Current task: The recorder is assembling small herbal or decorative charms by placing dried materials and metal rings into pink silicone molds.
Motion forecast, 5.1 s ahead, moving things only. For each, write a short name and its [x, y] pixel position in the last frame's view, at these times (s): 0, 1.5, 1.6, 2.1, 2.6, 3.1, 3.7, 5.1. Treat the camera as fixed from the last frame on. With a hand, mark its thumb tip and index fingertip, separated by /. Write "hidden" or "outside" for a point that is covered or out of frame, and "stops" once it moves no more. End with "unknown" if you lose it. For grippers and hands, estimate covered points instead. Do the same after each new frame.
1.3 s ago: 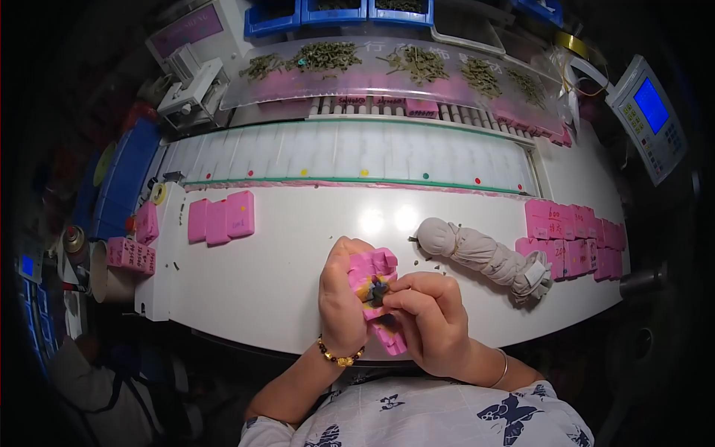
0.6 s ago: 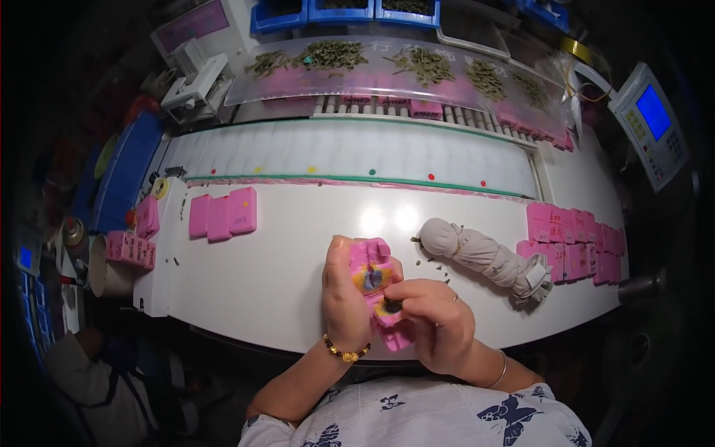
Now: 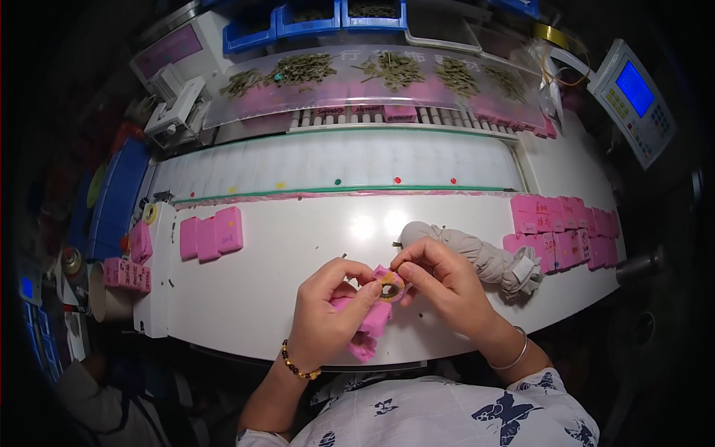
pink silicone mold: [364, 322] [368, 335] [370, 335] [376, 333] [382, 348] [340, 345] [369, 328] [367, 321]
yellow and pink ring-shaped mold insert: [388, 284] [390, 302] [392, 305] [395, 301] [401, 300] [352, 307] [347, 269] [348, 269]
dark green wax ring: [389, 289] [384, 289] [386, 291] [395, 287] [411, 261] [405, 259] [362, 281] [377, 287]
left hand: [371, 289]/[368, 269] [360, 285]/[361, 284] [362, 287]/[364, 286] [362, 292]/[362, 286] [370, 316]/[373, 315] [347, 307]/[338, 310] [367, 292]/[364, 277] [369, 296]/[368, 289]
right hand: [407, 266]/[397, 267] [422, 255]/[413, 261] [417, 258]/[407, 264] [404, 265]/[395, 266] [425, 239]/[412, 244] [425, 239]/[414, 239] [386, 285]/[379, 281] [390, 301]/[390, 282]

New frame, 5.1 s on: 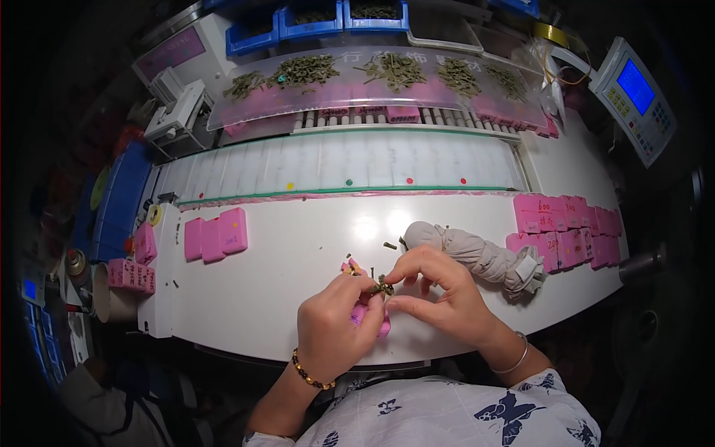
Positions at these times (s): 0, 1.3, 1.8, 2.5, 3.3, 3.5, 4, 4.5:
pink silicone mold: [371, 321] [335, 289] [258, 141] [384, 255] [339, 290] [352, 291] [341, 295] [291, 298]
dark green wax ring: [381, 287] [360, 258] hidden hidden hidden hidden hidden hidden
tied cloth powder pouch: [474, 254] [474, 254] [474, 254] [474, 254] [474, 254] [472, 253] [421, 279] [420, 276]
left hand: [372, 296]/[372, 289] [339, 264]/[343, 255] [294, 112]/[296, 115] [359, 198]/[389, 209] [307, 239]/[367, 251] [317, 240]/[371, 247] [301, 259]/[343, 254] [256, 321]/[268, 243]
right hand: [394, 300]/[394, 282] [407, 254]/[385, 267] [392, 283]/[382, 280] [395, 297]/[397, 258] [446, 282]/[429, 256] [466, 259]/[437, 235] [421, 302]/[375, 282] [426, 321]/[375, 294]

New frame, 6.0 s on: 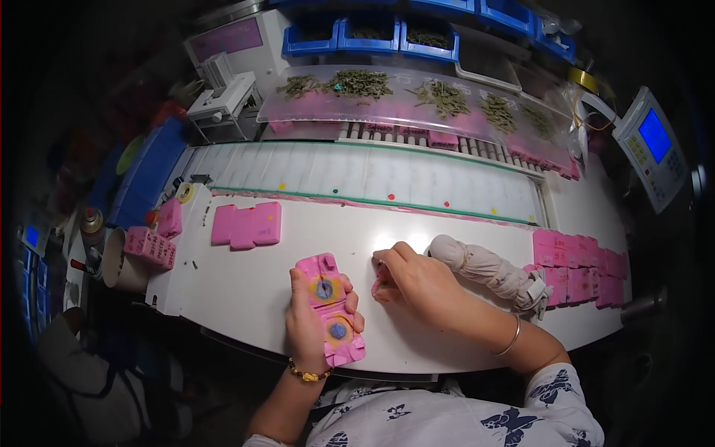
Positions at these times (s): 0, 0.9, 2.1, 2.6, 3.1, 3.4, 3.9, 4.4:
pink silicone mold: [331, 310] [370, 290] [410, 304] [421, 310] [423, 317] [419, 321] [417, 321] [427, 323]
yellow and pink ring-shaped mold insert: [383, 286] [431, 281] [450, 282] [418, 311] stops
left hand: [287, 268]/[343, 285] [363, 282]/[372, 268] [414, 324]/[406, 278] [428, 336]/[418, 287] [423, 331]/[410, 291] [405, 315]/[390, 291] [407, 310]/[401, 292] [422, 319]/[413, 287]
right hand: [383, 294]/[386, 266] [440, 297]/[441, 276] [463, 298]/[468, 291] [446, 310]/[448, 299] [437, 312]/[437, 300] [431, 320]/[434, 307] [420, 313]/[440, 306] [427, 307]/[449, 304]

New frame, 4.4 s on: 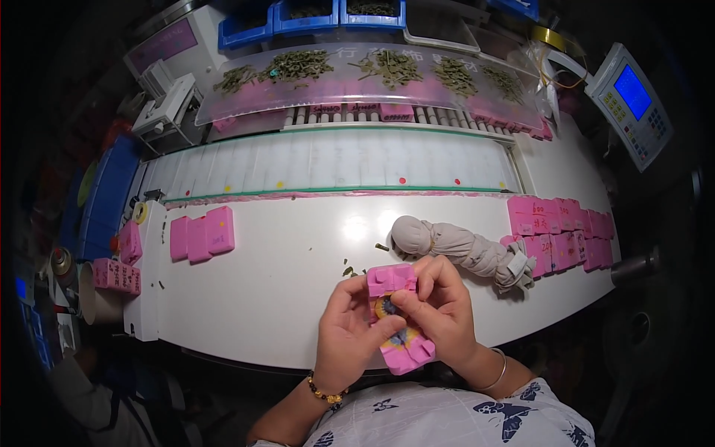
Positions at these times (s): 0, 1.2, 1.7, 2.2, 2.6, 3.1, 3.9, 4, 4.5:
pink silicone mold: [399, 317] [388, 315] [383, 317] [371, 312] [375, 316] [376, 316] [378, 308] [379, 309] [350, 207]
left hand: [393, 314]/[379, 279] [371, 301]/[371, 279] [374, 309]/[370, 287] [359, 304]/[346, 270] [371, 315]/[362, 278] [372, 317]/[370, 283] [375, 321]/[367, 293] [378, 323]/[367, 294] [346, 228]/[325, 202]
right hand: [396, 300]/[420, 294] [392, 309]/[392, 287] [391, 303]/[393, 291] [389, 313]/[387, 295] [395, 308]/[393, 291] [396, 309]/[393, 291] [390, 325]/[391, 290] [391, 324]/[394, 294] [392, 234]/[389, 206]

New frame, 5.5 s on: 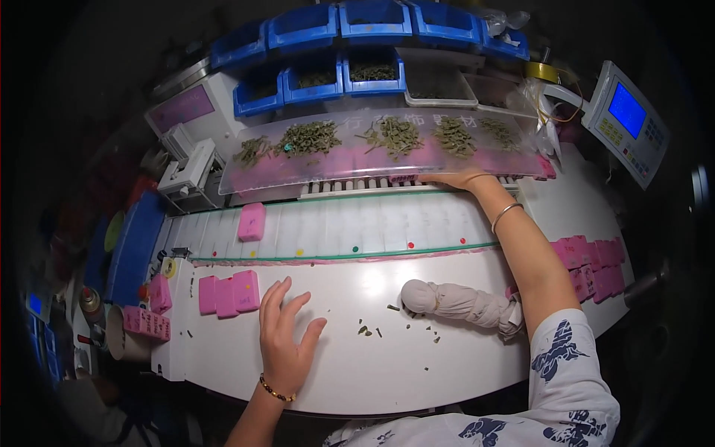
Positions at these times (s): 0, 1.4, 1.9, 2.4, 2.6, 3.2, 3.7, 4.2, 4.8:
pink silicone mold: hidden [394, 362] [397, 370] [398, 371] [400, 370] [397, 367] [388, 362] [377, 359] [373, 368]
yellow and pink ring-shaped mold insert: hidden hidden hidden hidden hidden hidden [382, 357] [371, 352] [368, 367]
dark green wax ring: hidden hidden hidden hidden hidden hidden [382, 355] [374, 347] [371, 368]
left hand: [320, 322]/[306, 299] [397, 371]/[393, 339] [381, 388]/[390, 359] [394, 387]/[394, 358] [396, 383]/[395, 358] [398, 372]/[390, 358] [379, 356]/[376, 351] [352, 318]/[381, 328] [350, 325]/[366, 344]
right hand: [422, 180]/[438, 145] [412, 382]/[400, 353] [416, 383]/[405, 374] [420, 389]/[415, 380] [422, 388]/[420, 382] [422, 388]/[417, 383] [418, 393]/[416, 388] [402, 392]/[395, 388] [384, 379]/[381, 350]

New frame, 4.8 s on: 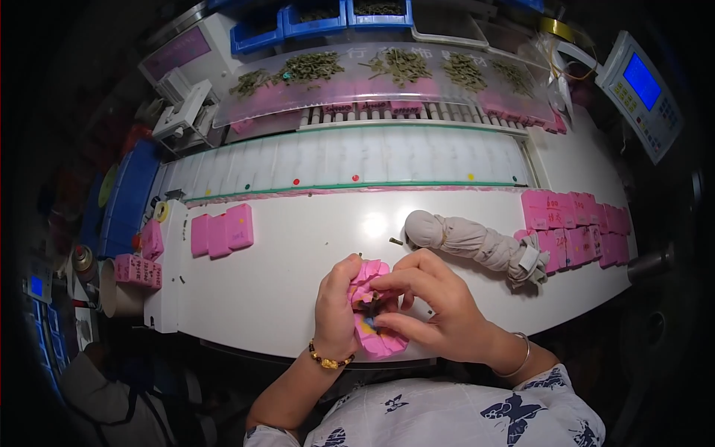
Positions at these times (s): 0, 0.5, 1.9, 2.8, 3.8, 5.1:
pink silicone mold: [374, 307] [375, 309] [383, 316] [377, 315] [368, 326] [375, 316]
yellow and pink ring-shaped mold insert: [369, 305] [378, 323] [397, 282] [391, 279] [392, 289] [397, 275]
dark green wax ring: [372, 306] [379, 325] hidden [393, 286] [402, 281] [396, 282]
left hand: [351, 258]/[367, 279] [341, 260]/[363, 278] [391, 286]/[387, 279] [383, 276]/[380, 270] [371, 277]/[372, 266] [387, 288]/[380, 280]
right hand: [386, 318]/[384, 284] [383, 329]/[382, 312] [404, 289]/[404, 268] [407, 290]/[410, 279] [417, 270]/[413, 264] [412, 269]/[408, 265]

